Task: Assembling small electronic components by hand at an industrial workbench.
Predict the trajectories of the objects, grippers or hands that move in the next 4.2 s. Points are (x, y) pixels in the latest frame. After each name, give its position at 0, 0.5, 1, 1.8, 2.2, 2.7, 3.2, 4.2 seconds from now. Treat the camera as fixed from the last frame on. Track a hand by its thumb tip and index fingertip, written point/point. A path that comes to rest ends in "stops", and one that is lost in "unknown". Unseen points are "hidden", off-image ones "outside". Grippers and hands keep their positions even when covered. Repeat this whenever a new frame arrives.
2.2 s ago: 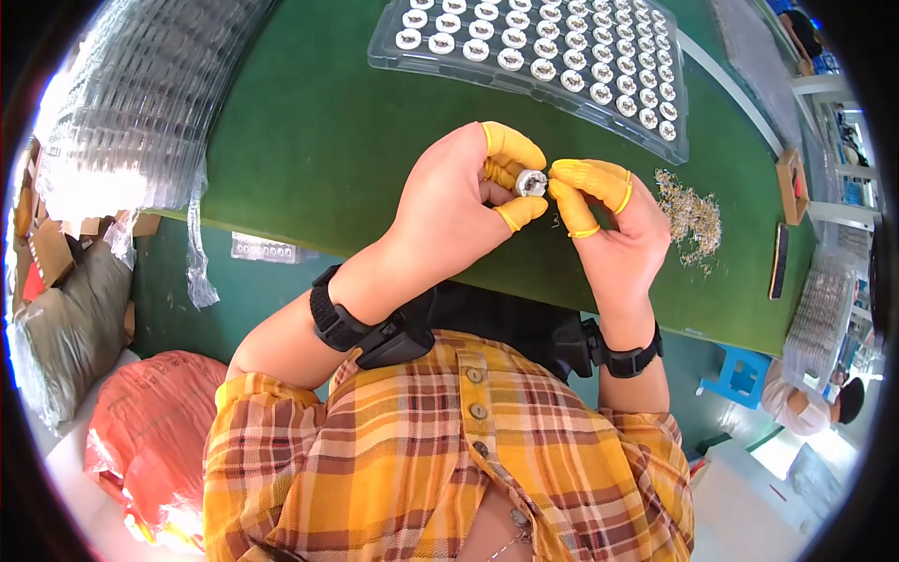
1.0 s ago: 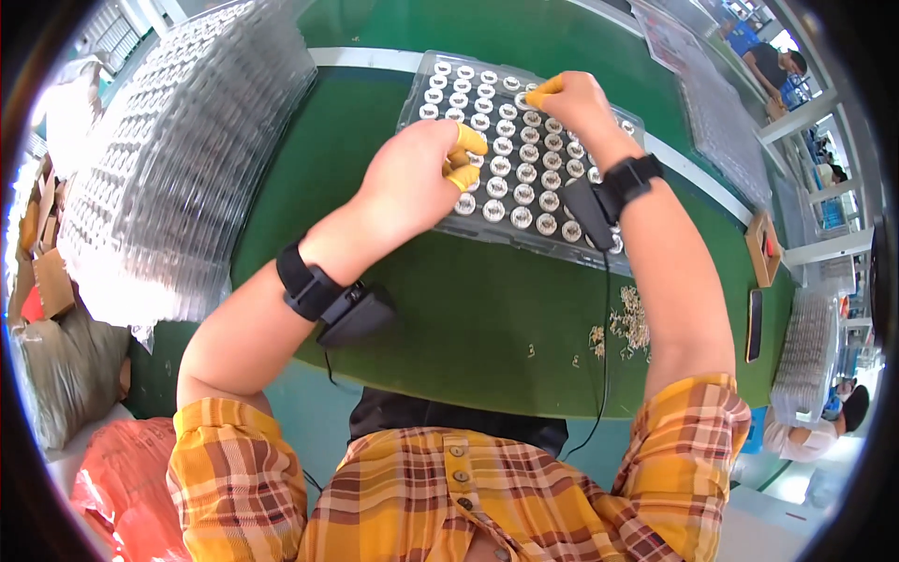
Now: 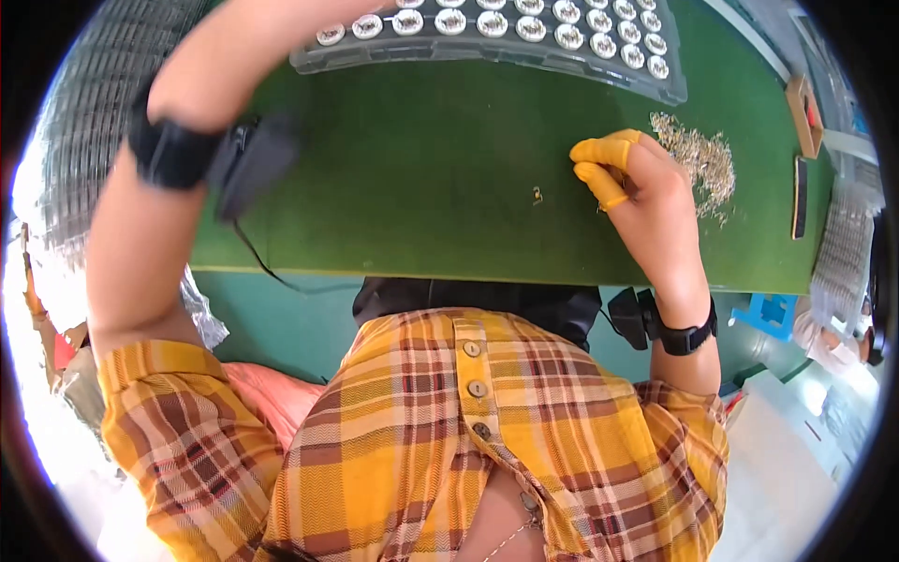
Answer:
small round white component: (448, 87) (463, 208) (478, 194) (490, 216) (484, 235) (505, 205) (511, 213) (456, 168)
left hand: outside (470, 217)/(464, 171) (482, 207)/(473, 156) (493, 224)/(487, 172) (472, 239)/(495, 198) (509, 220)/(517, 164) (516, 218)/(521, 174) (473, 179)/(451, 133)
right hand: (578, 173)/(580, 156) (525, 218)/(529, 214) (514, 187)/(518, 168) (517, 208)/(520, 199) (569, 220)/(573, 199) (591, 223)/(604, 216) (585, 218)/(595, 208) (508, 168)/(505, 142)

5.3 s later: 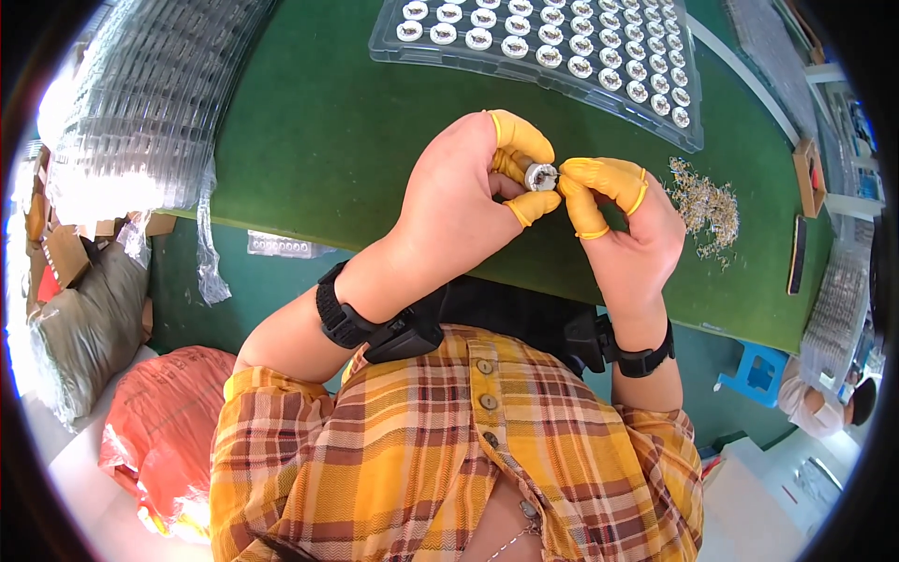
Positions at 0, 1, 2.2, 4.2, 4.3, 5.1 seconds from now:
small round white component: (541, 177) outside hidden hidden hidden hidden
small round white component: hidden outside (553, 121) (560, 200) (560, 200) (562, 214)
left hand: (545, 197)/(540, 149) (482, 54)/(487, 17) (538, 126)/(575, 103) (565, 215)/(561, 177) (565, 216)/(562, 177) (552, 229)/(578, 177)
right hand: (568, 185)/(577, 167) outside (649, 186)/(651, 172) (587, 200)/(594, 178) (588, 199)/(594, 177) (582, 216)/(588, 200)

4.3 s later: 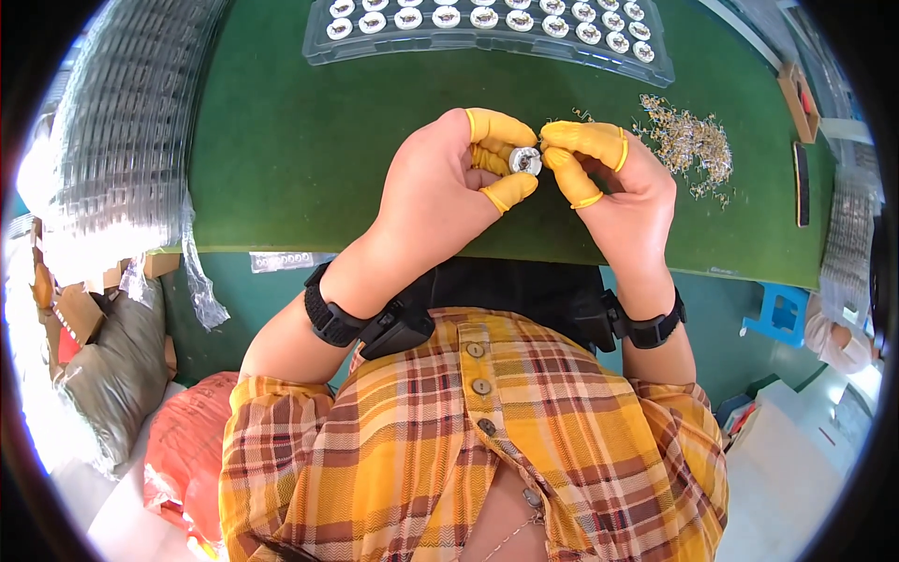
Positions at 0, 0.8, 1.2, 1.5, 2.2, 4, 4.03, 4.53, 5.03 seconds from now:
small round white component: (525, 162) (529, 176) (480, 174) (487, 156) (505, 151) outside outside outside hidden
left hand: (531, 177)/(520, 137) (521, 193)/(536, 133) (477, 196)/(494, 146) (491, 177)/(492, 129) (505, 169)/(500, 121) (447, 47)/outside (433, 35)/outside outside outside
right hand: (552, 154)/(552, 130) (549, 174)/(549, 155) (573, 140)/(575, 124) (562, 137)/(563, 127) (544, 152)/(546, 124) outside outside outside (583, 147)/(582, 132)

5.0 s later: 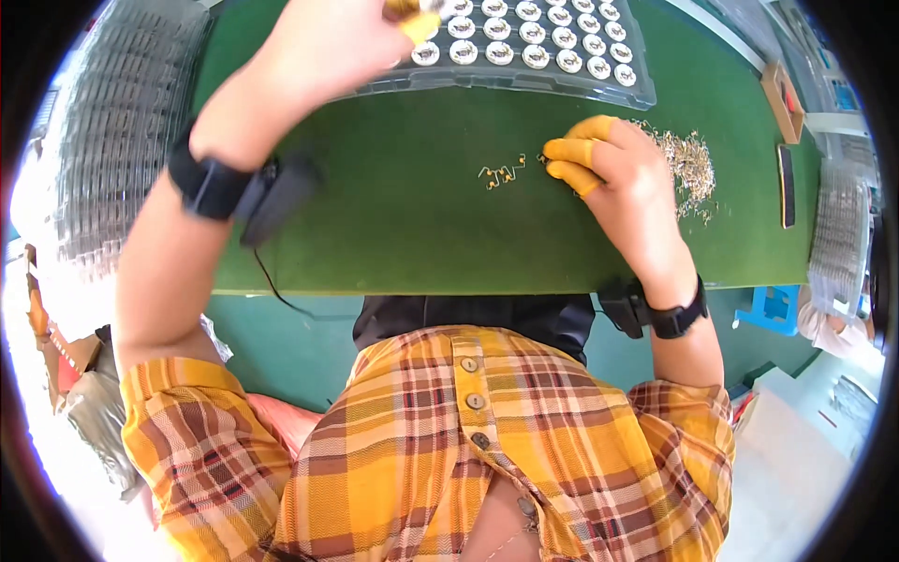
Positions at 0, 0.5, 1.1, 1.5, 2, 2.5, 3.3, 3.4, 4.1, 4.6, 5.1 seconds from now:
small round white component: (434, 6) (487, 185) (490, 188) (503, 193) (450, 181) (465, 167) (481, 184) (481, 185) (489, 193) outside hidden
left hand: (420, 8)/outside (487, 198)/(482, 149) (493, 205)/(486, 156) (502, 211)/(503, 158) (462, 196)/(459, 145) (481, 190)/(471, 137) (494, 202)/(481, 154) (494, 203)/(479, 154) (491, 208)/(493, 140) (420, 50)/(424, 25) (447, 30)/(455, 21)
right hand: (568, 169)/(567, 154) (528, 172)/(524, 152) (519, 183)/(520, 163) (525, 190)/(527, 170) (539, 148)/(544, 134) (515, 174)/(516, 148) (512, 186)/(507, 171) (510, 187)/(506, 172) (514, 193)/(514, 172) outside (531, 86)/(529, 77)

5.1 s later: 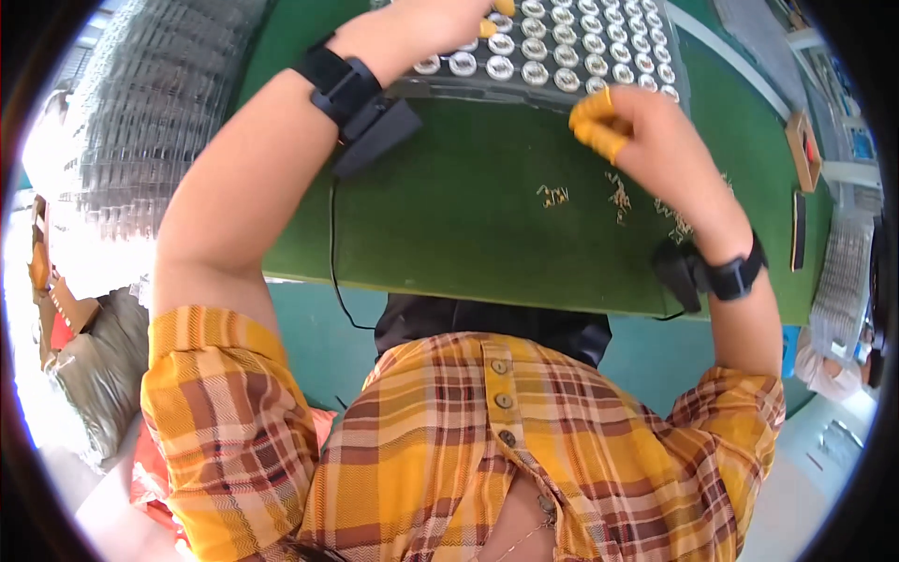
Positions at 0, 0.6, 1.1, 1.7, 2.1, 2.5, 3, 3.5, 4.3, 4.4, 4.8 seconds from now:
small round white component: (501, 22) (514, 222) (522, 212) (536, 225) (537, 239) (482, 224) (508, 203) (522, 216) (529, 231) (528, 230) (537, 216)
left hand: (501, 57)/(509, 49) (512, 221)/(512, 185) (524, 218)/(521, 175) (533, 234)/(531, 189) (530, 245)/(543, 191) (486, 229)/(489, 185) (525, 215)/(522, 164) (530, 231)/(526, 178) (533, 241)/(527, 193) (537, 239)/(532, 190) (537, 230)/(540, 160)
right hand: (581, 126)/(579, 116) (563, 192)/(560, 178) (567, 201)/(561, 183) (559, 213)/(563, 197) (556, 229)/(559, 220) (578, 186)/(578, 170) (560, 204)/(558, 185) (557, 222)/(557, 198) (548, 230)/(554, 217) (551, 227)/(556, 213) (560, 208)/(565, 195)

